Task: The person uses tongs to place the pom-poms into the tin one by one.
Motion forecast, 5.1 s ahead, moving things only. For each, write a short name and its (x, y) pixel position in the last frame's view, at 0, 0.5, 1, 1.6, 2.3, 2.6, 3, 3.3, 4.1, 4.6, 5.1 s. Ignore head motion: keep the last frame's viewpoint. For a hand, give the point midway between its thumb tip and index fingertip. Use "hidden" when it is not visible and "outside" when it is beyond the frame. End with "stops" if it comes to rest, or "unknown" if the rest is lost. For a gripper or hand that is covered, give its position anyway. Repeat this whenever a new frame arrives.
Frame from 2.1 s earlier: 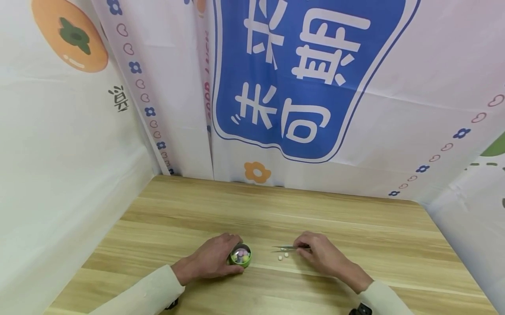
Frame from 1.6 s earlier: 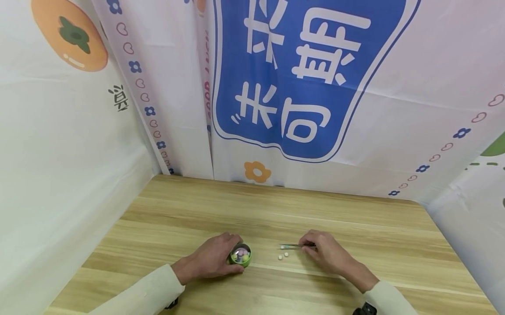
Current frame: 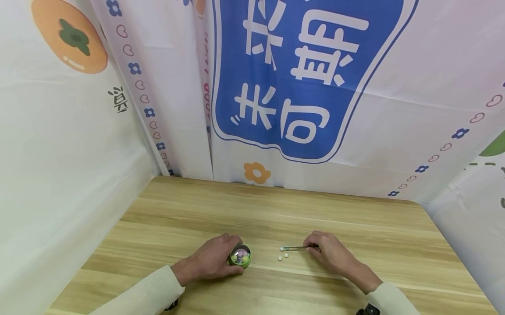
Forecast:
metal tweezers: (300, 248) (298, 248) (291, 249) (281, 248) (276, 249) (271, 250) (268, 251) (267, 251) (275, 251) (281, 252) (287, 254)
pale blue pom-pom: (282, 249) (279, 249) (272, 249) (263, 249) (257, 251) (252, 252) (249, 253) (248, 254) hidden hidden hidden
right hand: (298, 248) (295, 247) (289, 249) (280, 248) (274, 249) (270, 250) (266, 250) (266, 252) (274, 252) (279, 253) (285, 255)

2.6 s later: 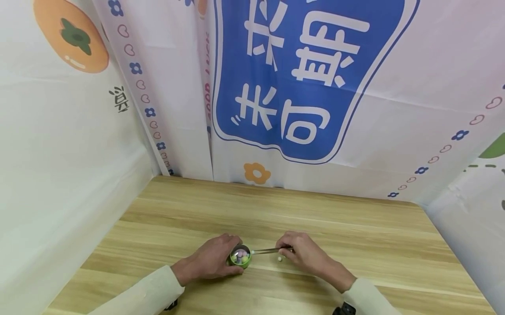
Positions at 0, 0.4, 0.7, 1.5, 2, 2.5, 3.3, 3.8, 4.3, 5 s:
metal tweezers: (271, 250) (268, 251) (267, 252) (275, 252) (281, 253) (287, 254) (295, 256) stops
right hand: (270, 250) (266, 251) (266, 252) (273, 253) (279, 254) (285, 256) (292, 257) stops

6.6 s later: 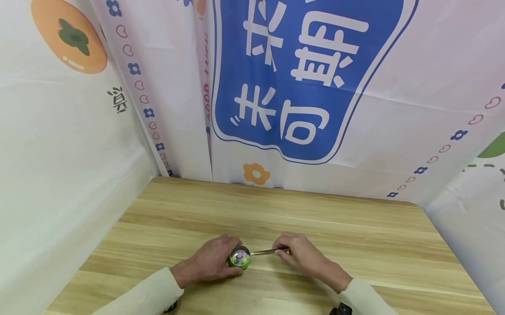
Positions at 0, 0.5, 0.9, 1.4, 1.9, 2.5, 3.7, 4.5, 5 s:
metal tweezers: (270, 251) (265, 252) (265, 253) (268, 254) (275, 255) (283, 255) (297, 251) (303, 250) (304, 250)
right hand: (267, 252) (263, 252) (262, 252) (265, 254) (272, 255) (280, 256) (295, 253) (300, 253) (301, 253)

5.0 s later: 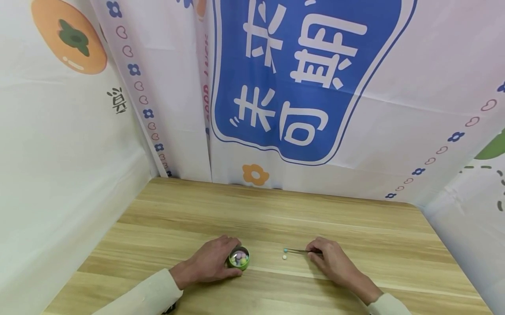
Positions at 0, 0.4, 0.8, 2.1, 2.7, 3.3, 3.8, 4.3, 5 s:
metal tweezers: (303, 251) (302, 251) (302, 251) (294, 250) (281, 249) (268, 251) (265, 253) (264, 253) (276, 251)
teal pom-pom: (285, 250) (285, 250) (285, 250) (276, 249) (263, 249) (250, 251) (247, 254) stops
right hand: (300, 254) (299, 253) (299, 253) (290, 251) (277, 250) (264, 252) (261, 253) (261, 253) (272, 252)

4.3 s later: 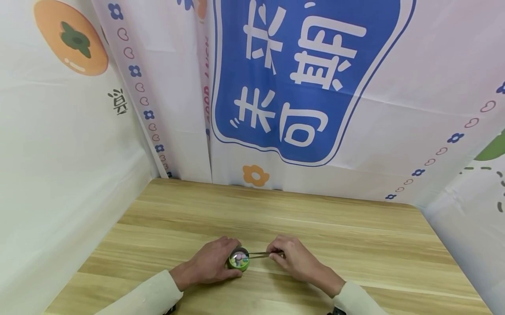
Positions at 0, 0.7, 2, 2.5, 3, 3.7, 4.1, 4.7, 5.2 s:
metal tweezers: (264, 254) (276, 252) (302, 257) (302, 258) (303, 258) (290, 256) (278, 255) (267, 255) (264, 257)
cream pom-pom: (284, 258) (284, 258) (284, 258) (285, 258) (285, 259) (272, 257) (259, 257) (248, 258) (245, 259)
right hand: (261, 254) (272, 253) (298, 258) (298, 260) (298, 260) (285, 258) (273, 256) (262, 256) (258, 257)

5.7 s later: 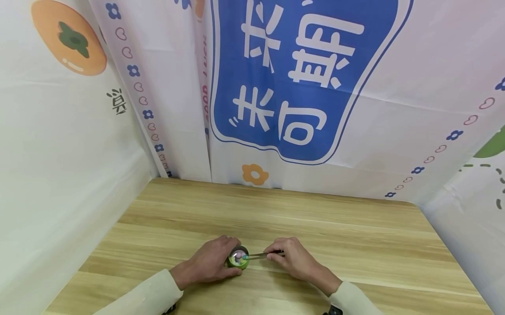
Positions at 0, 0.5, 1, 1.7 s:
metal tweezers: (264, 255) (269, 249) (273, 245) (264, 244)
right hand: (258, 255) (264, 250) (270, 246) (261, 248)

